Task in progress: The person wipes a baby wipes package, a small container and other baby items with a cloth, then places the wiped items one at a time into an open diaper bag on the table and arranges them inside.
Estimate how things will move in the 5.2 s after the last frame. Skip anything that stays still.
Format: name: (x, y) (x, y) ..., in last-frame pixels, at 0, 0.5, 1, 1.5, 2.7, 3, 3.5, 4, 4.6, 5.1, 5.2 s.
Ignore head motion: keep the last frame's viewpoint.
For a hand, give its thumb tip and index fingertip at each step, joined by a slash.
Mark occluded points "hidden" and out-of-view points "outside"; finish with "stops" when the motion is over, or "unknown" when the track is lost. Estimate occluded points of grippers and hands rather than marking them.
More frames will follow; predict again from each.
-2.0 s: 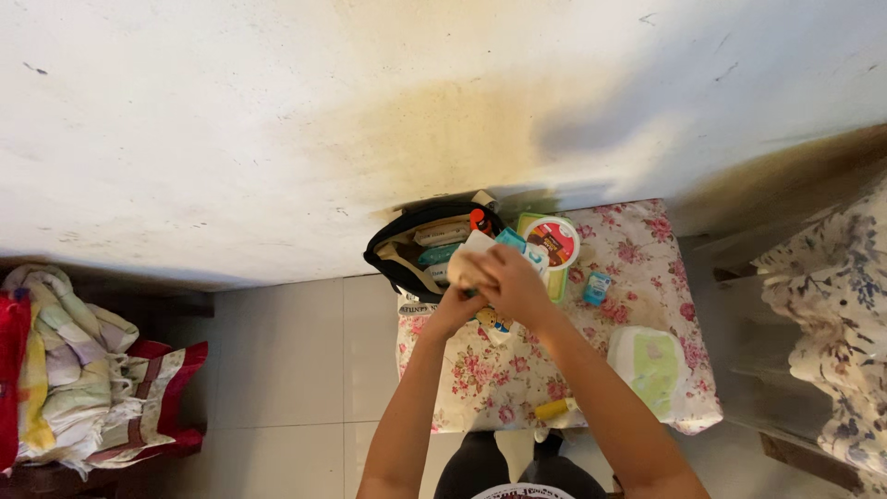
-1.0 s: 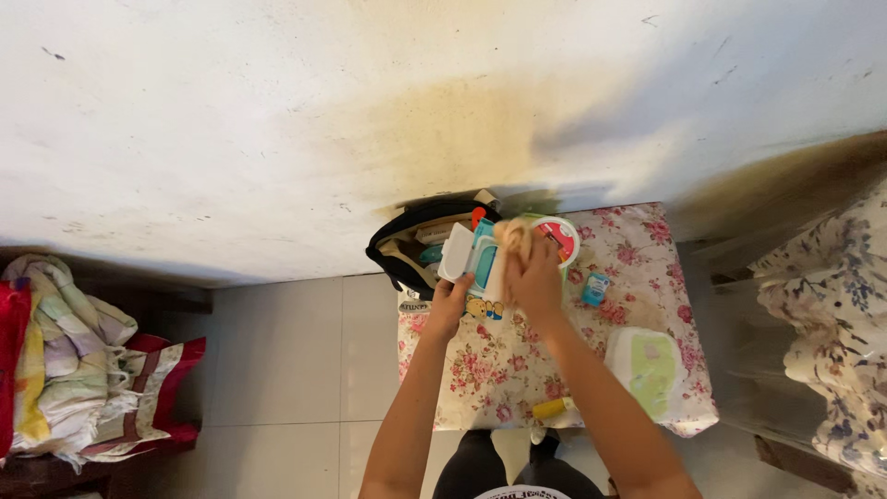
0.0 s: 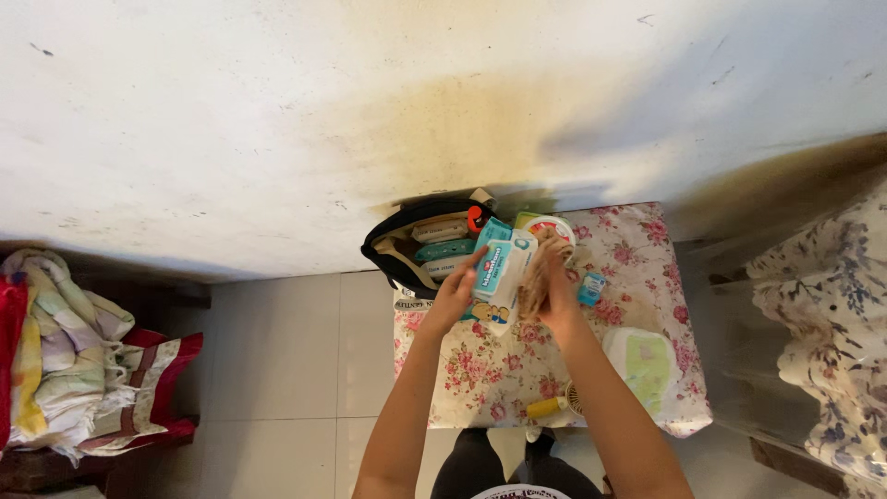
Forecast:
teal and white baby wipes pack with flip lid: (499, 274) (501, 270) (497, 262) (476, 251) (468, 268) (475, 259) (496, 257) (477, 274) stops
beige cloth: (545, 270) (545, 267) (537, 274) (519, 231) (485, 255) (543, 232) (553, 245) (502, 243) (509, 231) (511, 230) (520, 233)
left hand: (486, 279)/(484, 247) (494, 288)/(457, 237) (473, 295)/(472, 273) (485, 281)/(461, 251) (484, 293)/(467, 262) (481, 286)/(457, 256) (450, 279)/(469, 251) (489, 281)/(463, 244) (486, 286)/(467, 255) (483, 285)/(463, 253) (479, 281)/(461, 252)
right hand: (553, 252)/(529, 250) (519, 269)/(522, 263) (522, 265)/(524, 255) (502, 246)/(512, 221) (472, 272)/(468, 260) (541, 228)/(539, 223) (539, 241)/(524, 237) (485, 268)/(499, 238) (504, 246)/(514, 220) (497, 240)/(501, 226) (516, 230)/(521, 215)

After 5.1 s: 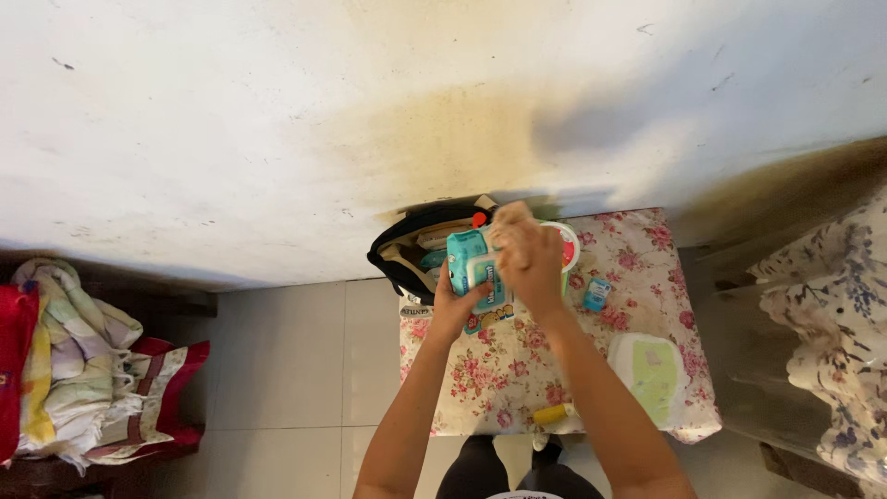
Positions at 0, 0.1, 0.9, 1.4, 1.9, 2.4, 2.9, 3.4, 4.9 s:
teal and white baby wipes pack with flip lid: (480, 280) (480, 277) (439, 255) (481, 286) (478, 280) (482, 271) (502, 255) (469, 270) (497, 258)
beige cloth: (513, 233) (522, 236) (466, 283) (509, 240) (529, 248) (520, 245) (463, 271) (498, 248) (515, 295)
left hand: (485, 288)/(466, 257) (482, 284)/(464, 256) (413, 251)/(428, 242) (465, 265)/(497, 275) (450, 254)/(495, 261) (441, 258)/(464, 257) (446, 260)/(474, 249) (439, 264)/(463, 258) (447, 303)/(438, 267)
right hand: (499, 243)/(503, 229) (518, 234)/(522, 218) (458, 305)/(470, 264) (506, 237)/(496, 229) (522, 241)/(516, 236) (507, 254)/(524, 234) (447, 299)/(442, 265) (481, 260)/(490, 231) (508, 255)/(513, 254)

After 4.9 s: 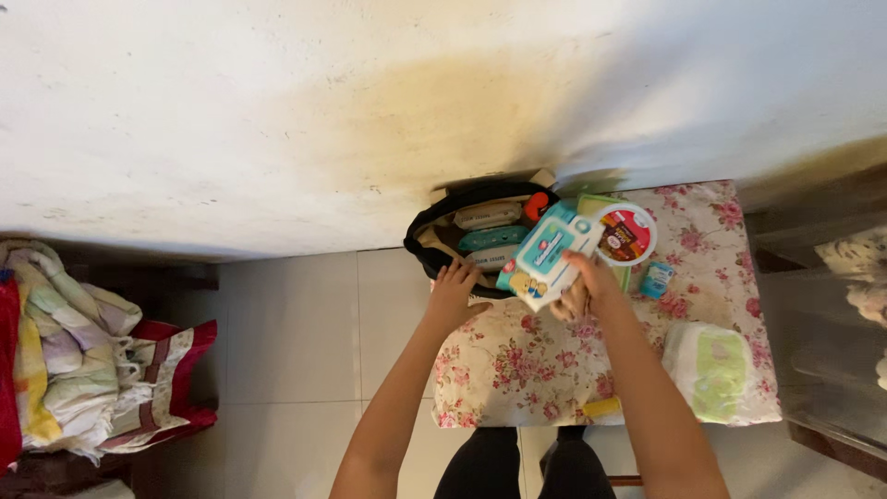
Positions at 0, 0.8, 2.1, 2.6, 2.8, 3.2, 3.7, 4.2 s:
teal and white baby wipes pack with flip lid: (550, 256) (483, 251) (492, 272) (496, 284) (496, 283) (502, 280) (488, 280) (487, 288)
beige cloth: (571, 301) hidden (529, 286) hidden hidden hidden hidden (539, 330)
black diaper bag: (482, 236) (501, 236) (496, 245) (487, 250) stops
left hand: (492, 308)/(482, 267) (485, 309)/(490, 309) (497, 290)/(492, 289) (494, 285)/(503, 272) (498, 280)/(497, 282) (508, 276)/(514, 274) (511, 284)/(521, 273) (524, 259)/(523, 253)
right hand: (565, 255)/(566, 251) (492, 272)/(496, 243) (516, 258)/(528, 254) (528, 333)/(526, 305) (525, 329)/(527, 322) (518, 322)/(521, 314) (519, 322)/(524, 316) (540, 323)/(542, 299)

